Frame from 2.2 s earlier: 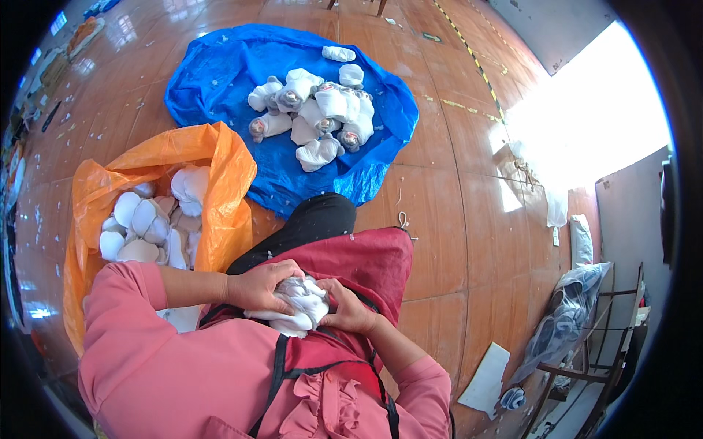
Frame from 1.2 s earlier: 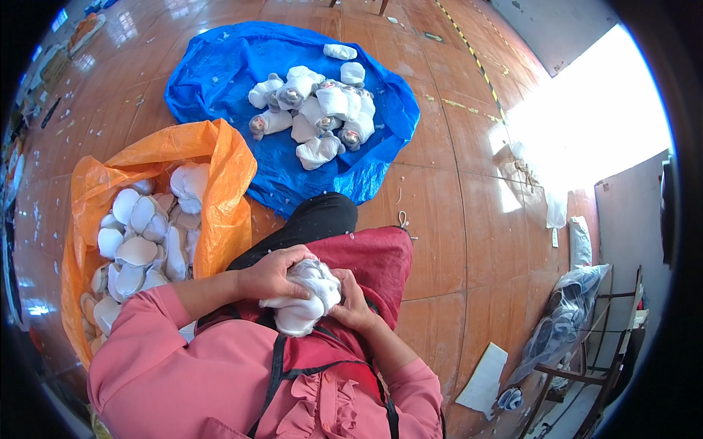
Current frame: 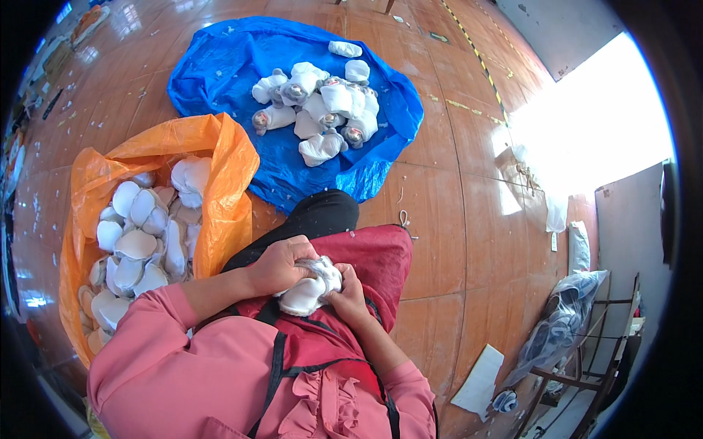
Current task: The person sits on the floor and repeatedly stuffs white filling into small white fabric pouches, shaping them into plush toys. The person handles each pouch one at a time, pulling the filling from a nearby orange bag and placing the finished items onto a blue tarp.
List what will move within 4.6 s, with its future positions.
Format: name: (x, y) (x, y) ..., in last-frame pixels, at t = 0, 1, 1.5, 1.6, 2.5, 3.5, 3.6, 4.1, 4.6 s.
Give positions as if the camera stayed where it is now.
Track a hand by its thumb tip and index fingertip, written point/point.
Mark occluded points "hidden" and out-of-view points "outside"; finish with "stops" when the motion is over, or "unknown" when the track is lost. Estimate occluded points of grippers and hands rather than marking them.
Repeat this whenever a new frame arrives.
white and grey plush toy: (312, 286) (330, 290) (330, 288) (330, 288) (325, 297) (327, 291) (326, 292) (320, 293) (313, 301)
left hand: (313, 274)/(314, 261) (332, 294)/(341, 260) (340, 278)/(338, 258) (338, 279)/(336, 259) (333, 297)/(330, 268) (332, 283)/(337, 259) (330, 285)/(335, 265) (321, 293)/(326, 281) (313, 308)/(317, 277)
right hand: (320, 294)/(329, 270) (344, 300)/(355, 269) (349, 292)/(347, 271) (347, 291)/(346, 271) (333, 292)/(344, 281) (352, 294)/(345, 267) (343, 298)/(344, 268) (327, 292)/(337, 276) (323, 321)/(334, 290)

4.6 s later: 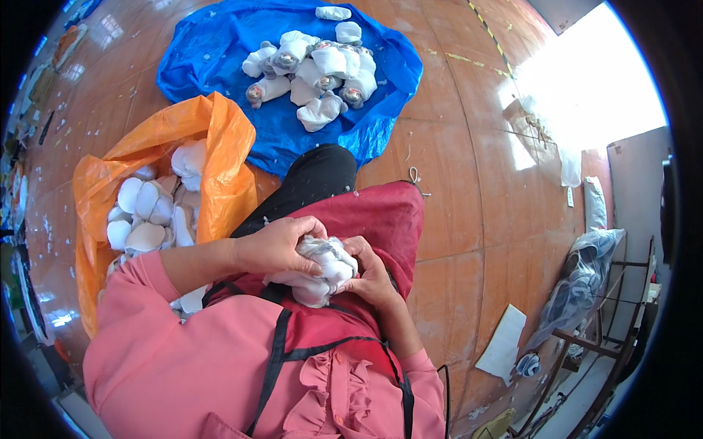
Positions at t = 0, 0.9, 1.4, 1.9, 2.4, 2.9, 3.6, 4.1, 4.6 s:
left hand: (320, 277)/(322, 243) (310, 260)/(311, 247) (315, 267)/(312, 243) (312, 254)/(307, 244) (299, 285)/(313, 270) (310, 295)/(320, 293) (305, 291)/(328, 267) (318, 278)/(339, 248) (298, 282)/(315, 252)
right hand: (333, 290)/(343, 256) (324, 278)/(333, 252) (326, 266)/(331, 251) (324, 273)/(331, 253) (329, 280)/(335, 264) (346, 273)/(342, 259) (351, 279)/(355, 280) (352, 259)/(358, 258) (328, 261)/(328, 256)

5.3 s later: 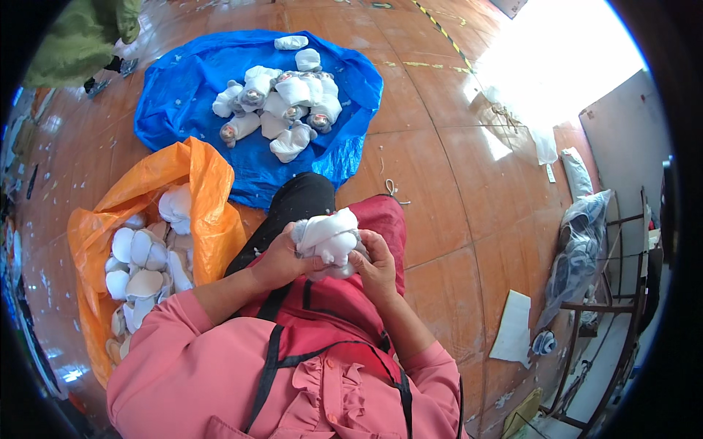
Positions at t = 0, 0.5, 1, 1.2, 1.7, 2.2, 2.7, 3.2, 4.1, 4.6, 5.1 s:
white and grey plush toy: (328, 241) (333, 273) (338, 279) (335, 285) (334, 294) (330, 295) (327, 300) (329, 298) (325, 295) (325, 299) (331, 293)
left hand: (328, 260)/(324, 231) (317, 301)/(338, 261) (324, 306)/(345, 263) (314, 310)/(340, 280) (306, 315)/(337, 289) (316, 303)/(329, 273) (334, 287)/(328, 284) (330, 292)/(328, 276) (319, 286)/(323, 268) (309, 309)/(321, 272) (324, 299)/(326, 267)
right hand: (348, 253)/(354, 233) (349, 264)/(347, 258) (362, 273)/(361, 273) (360, 278)/(357, 276) (362, 298)/(335, 255) (344, 303)/(335, 278) (338, 303)/(338, 286) (345, 311)/(340, 287) (332, 291)/(336, 275) (345, 311)/(338, 277) (335, 282)/(338, 266)

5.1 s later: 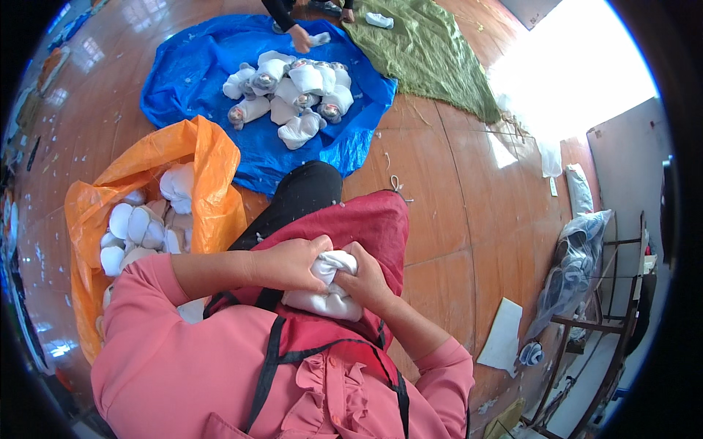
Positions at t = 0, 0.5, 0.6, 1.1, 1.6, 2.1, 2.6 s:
white and grey plush toy: (331, 284) (336, 296) (339, 295) (354, 288) (359, 286) (348, 281) (343, 269)
left hand: (324, 290)/(328, 258) (317, 309)/(342, 282) (324, 308)/(345, 281) (351, 298)/(359, 262) (356, 286)/(362, 261) (341, 273)/(345, 248) (339, 257)/(342, 235)
right hand: (336, 273)/(340, 257) (341, 291)/(347, 277) (344, 288)/(350, 276) (358, 280)/(365, 264) (366, 276)/(372, 257) (365, 299)/(358, 258) (354, 280)/(358, 244)

